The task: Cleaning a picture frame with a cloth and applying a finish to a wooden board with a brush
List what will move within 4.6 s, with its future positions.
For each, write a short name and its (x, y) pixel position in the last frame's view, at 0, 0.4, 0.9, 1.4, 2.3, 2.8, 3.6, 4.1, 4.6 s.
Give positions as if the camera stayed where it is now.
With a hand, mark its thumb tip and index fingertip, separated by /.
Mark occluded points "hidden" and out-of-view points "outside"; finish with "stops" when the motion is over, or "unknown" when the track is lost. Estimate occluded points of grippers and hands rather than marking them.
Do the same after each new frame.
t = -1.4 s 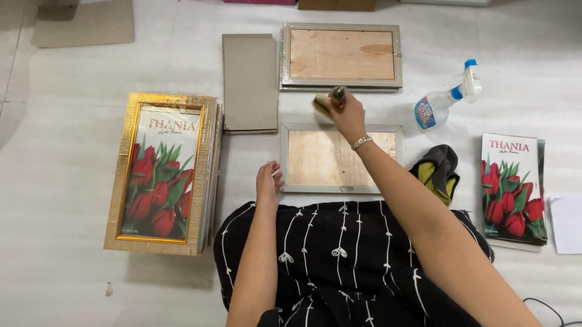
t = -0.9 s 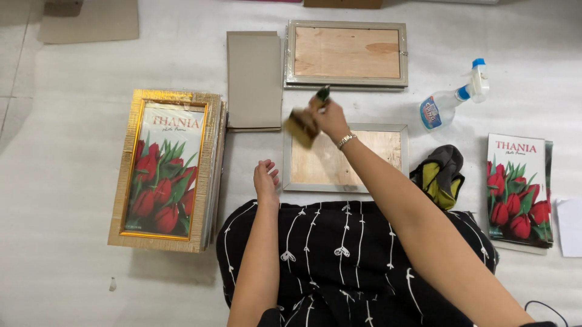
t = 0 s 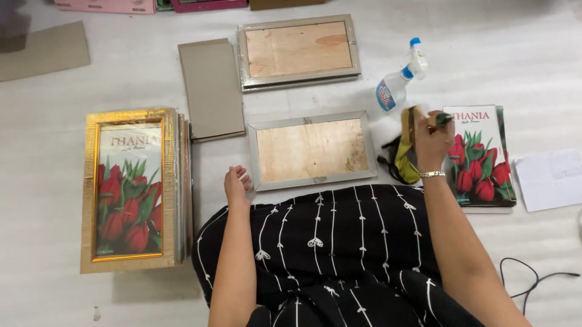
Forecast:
wide paint brush: (424, 124) (411, 124) (405, 131) (399, 136) stops
left hand: (230, 167)/(240, 166) (233, 168)/(240, 168) (248, 171)/(245, 172) (261, 174)/(248, 172) (253, 164)/(256, 169) (240, 155)/(251, 163) (255, 162)/(257, 164) (260, 174)/(254, 167) (262, 165)/(262, 160)
right hand: (420, 120)/(426, 117) (407, 123)/(412, 123) (399, 153)/(392, 143) (348, 163)/(348, 148) (327, 170)/(331, 153) (274, 171)/(264, 166) (257, 169)/(255, 162) (255, 174)/(257, 162) (276, 177)/(270, 165)

